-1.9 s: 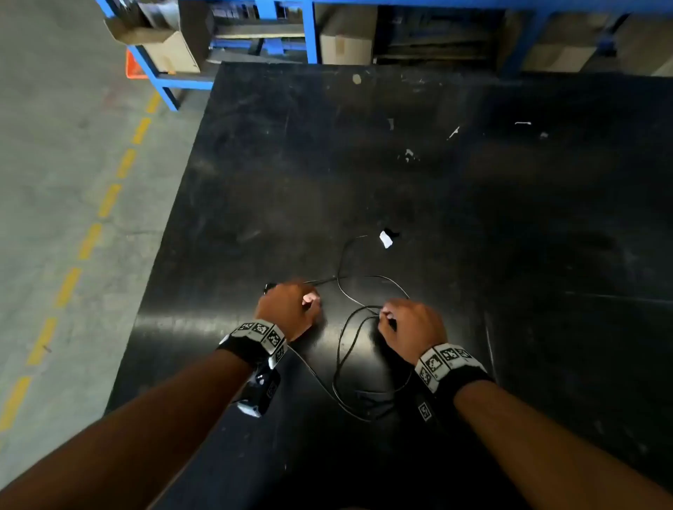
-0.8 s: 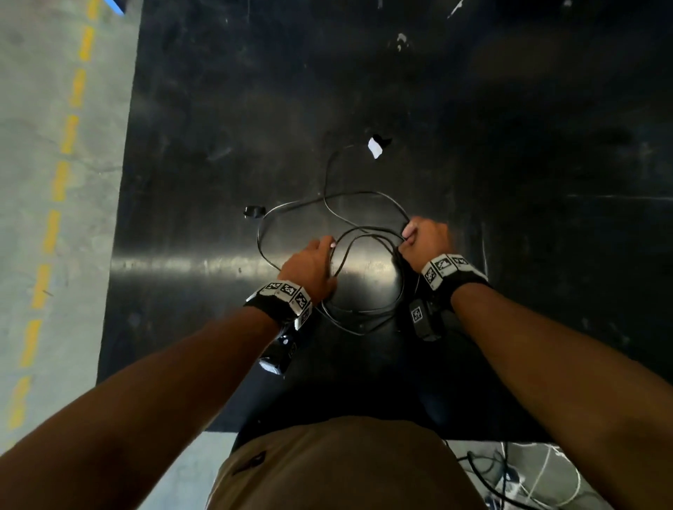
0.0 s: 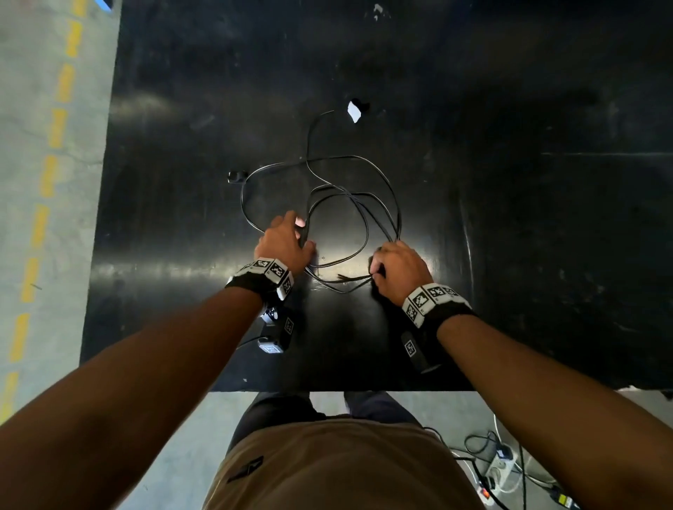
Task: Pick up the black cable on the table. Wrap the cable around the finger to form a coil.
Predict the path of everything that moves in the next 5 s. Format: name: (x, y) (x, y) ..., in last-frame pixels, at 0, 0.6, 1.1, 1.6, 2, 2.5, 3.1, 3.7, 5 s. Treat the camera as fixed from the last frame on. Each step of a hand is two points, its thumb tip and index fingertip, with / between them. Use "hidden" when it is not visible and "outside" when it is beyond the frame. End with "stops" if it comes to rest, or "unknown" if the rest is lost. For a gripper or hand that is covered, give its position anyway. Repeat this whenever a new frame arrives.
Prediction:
black cable: (336, 216) (333, 203) (357, 224) (362, 202) (364, 204) outside (285, 30) hidden hidden
left hand: (314, 242)/(304, 227) (356, 194)/(368, 182) outside outside outside unknown
right hand: (379, 271)/(373, 273) (365, 221)/(369, 215) (370, 113)/(356, 118) (367, 69)/(345, 63) (374, 52)/(358, 28) (395, 87)/(381, 72) outside outside unknown

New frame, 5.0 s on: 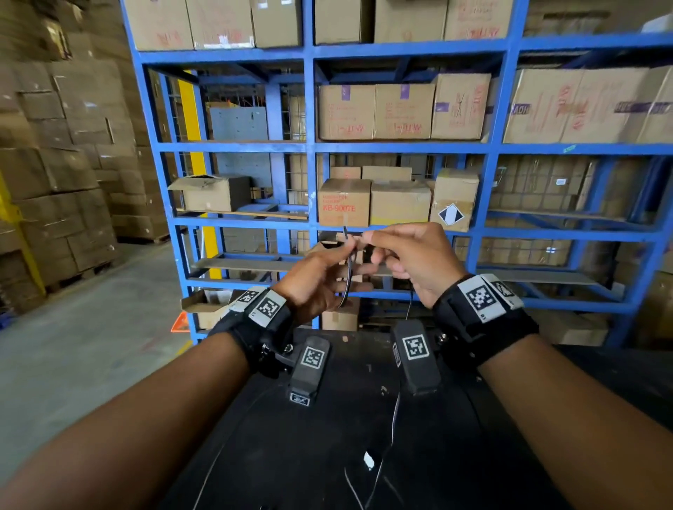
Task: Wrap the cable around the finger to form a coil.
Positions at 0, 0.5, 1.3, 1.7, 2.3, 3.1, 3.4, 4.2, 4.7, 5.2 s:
black cable: (348, 273) (338, 216) (339, 254) (337, 228) (335, 243) (307, 220) (320, 260) (343, 271) (329, 253) (326, 332)
left hand: (352, 241)/(372, 248) (316, 167)/(347, 157) (320, 205)/(338, 220) (334, 247)/(347, 248) (328, 243)/(343, 243) (287, 180)/(314, 169) (314, 218)/(353, 218) (335, 240)/(359, 236) (311, 210)/(347, 205) (341, 303)/(362, 328)
right hand: (367, 233)/(366, 240) (371, 288)/(357, 288) (365, 326)/(346, 316) (373, 232)/(364, 231) (358, 266)/(361, 266) (357, 302)/(344, 292) (361, 307)/(357, 312) (363, 253)/(356, 257) (360, 316)/(345, 309) (356, 280)/(363, 298)

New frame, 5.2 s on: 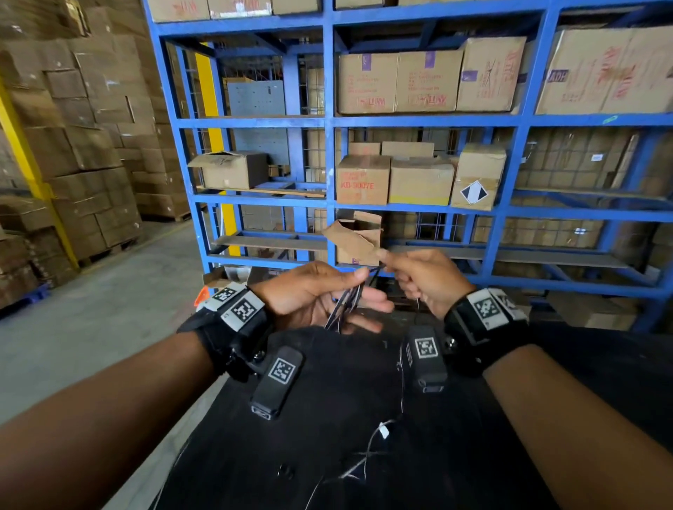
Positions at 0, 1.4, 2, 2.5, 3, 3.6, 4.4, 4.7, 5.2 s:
black cable: (347, 302) (333, 250) (346, 305) (329, 267) (323, 247) (292, 240) (353, 333) (341, 292) (345, 265)
left hand: (363, 272)/(383, 299) (325, 218)/(359, 210) (354, 291)/(374, 293) (320, 241)/(339, 232) (308, 218)/(338, 205) (276, 213)/(302, 200) (356, 314)/(373, 311) (336, 271)/(354, 264) (328, 237)/(354, 227)
right hand: (377, 251)/(384, 270) (371, 303)/(370, 316) (351, 253)/(370, 265) (362, 270)/(354, 270) (370, 339)/(361, 346) (369, 350)/(367, 362) (369, 273)/(377, 279) (370, 283)/(359, 278) (365, 329)/(352, 331)

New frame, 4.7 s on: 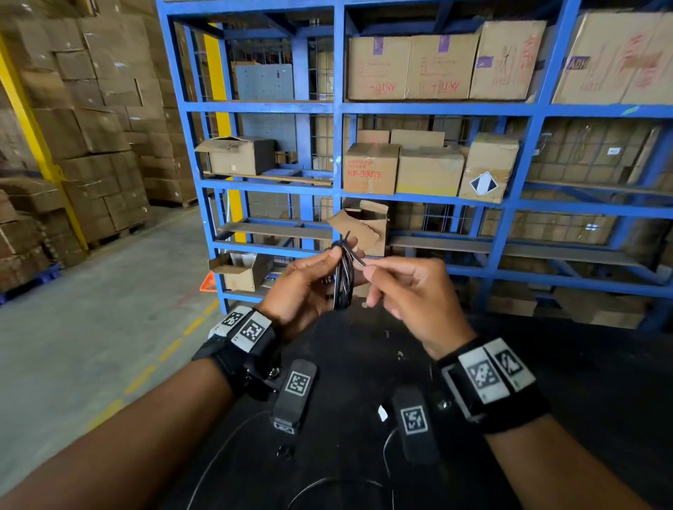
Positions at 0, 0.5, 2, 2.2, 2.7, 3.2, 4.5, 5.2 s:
black cable: (343, 277) (348, 249) (330, 231) (336, 233) (340, 276) (354, 291) (344, 305) (330, 276)
left hand: (338, 255)/(356, 249) (331, 221)/(358, 211) (315, 209)/(333, 199) (317, 205)/(342, 193) (337, 239)/(370, 236) (352, 275)/(368, 272) (339, 273)/(371, 279) (316, 250)/(337, 248)
right hand: (372, 269)/(361, 263) (366, 314)/(353, 317) (362, 291)/(351, 284) (367, 310)/(356, 306) (384, 270)/(386, 275) (362, 241)/(368, 241) (374, 279)/(377, 279) (356, 278)/(350, 275)

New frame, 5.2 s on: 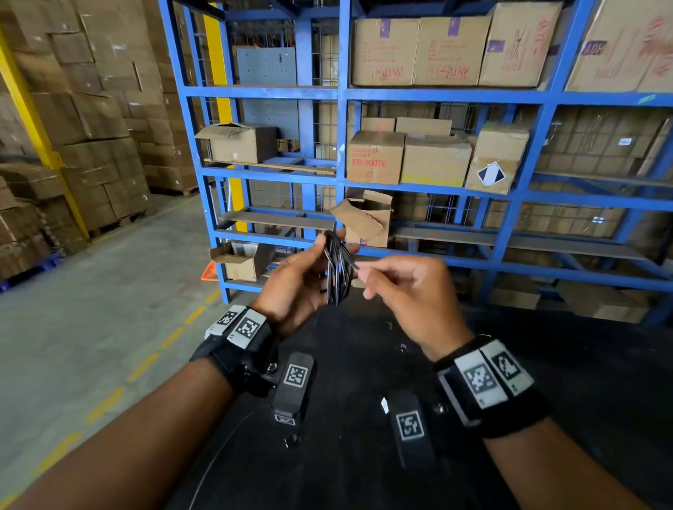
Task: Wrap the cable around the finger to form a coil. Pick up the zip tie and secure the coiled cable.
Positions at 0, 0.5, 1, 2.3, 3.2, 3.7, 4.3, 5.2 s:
black cable: (338, 268) (325, 252) (334, 302) (357, 333) (340, 371) (300, 401) (303, 430) (334, 402)
left hand: (323, 241)/(344, 239) (303, 222)/(341, 215) (319, 262)/(354, 275) (343, 294)/(360, 315) (329, 340)/(327, 352) (292, 375)/(294, 379) (294, 409)/(295, 408) (327, 382)/(324, 384)
right hand: (366, 272)/(360, 268) (363, 319)/(358, 326) (376, 291)/(381, 294) (375, 315)/(367, 291) (339, 348)/(340, 335) (303, 382)/(305, 370) (397, 414)/(390, 409) (381, 390)/(378, 389)

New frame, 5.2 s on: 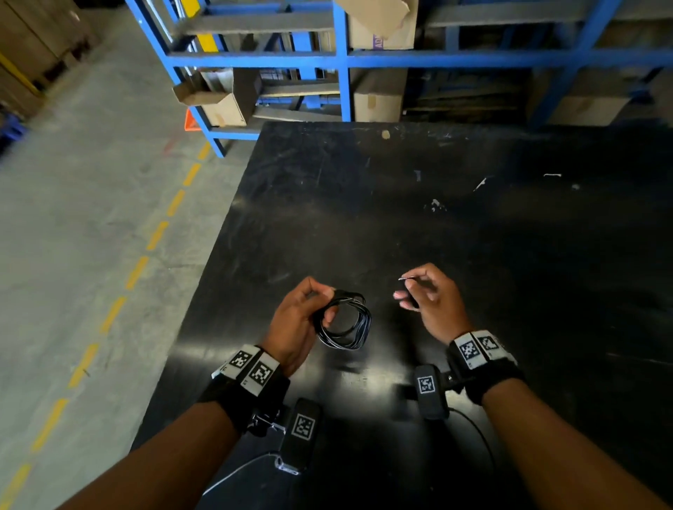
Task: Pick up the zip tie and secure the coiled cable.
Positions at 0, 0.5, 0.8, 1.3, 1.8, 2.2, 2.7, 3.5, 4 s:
black cable: (343, 321) (337, 320) (359, 332) (348, 343) (350, 360) (349, 387) (378, 447) (370, 478) (330, 384)
black tie with white tab: (410, 290) (377, 328) (365, 295) (363, 296) (354, 304) (356, 309) (384, 364) (376, 376) (269, 329)
left hand: (330, 294)/(326, 298) (316, 291)/(314, 302) (329, 314)/(324, 323) (321, 347)/(321, 360) (314, 340)/(338, 328) (319, 341)/(346, 329) (348, 391)/(382, 402) (331, 408)/(340, 414) (265, 364)/(266, 398)
right hand: (409, 283)/(404, 283) (381, 344)/(380, 331) (358, 332)/(369, 323) (356, 346)/(361, 318) (369, 365)/(386, 367) (386, 404)/(379, 391) (405, 408)/(418, 403) (403, 438)/(426, 370) (372, 416)/(368, 376)

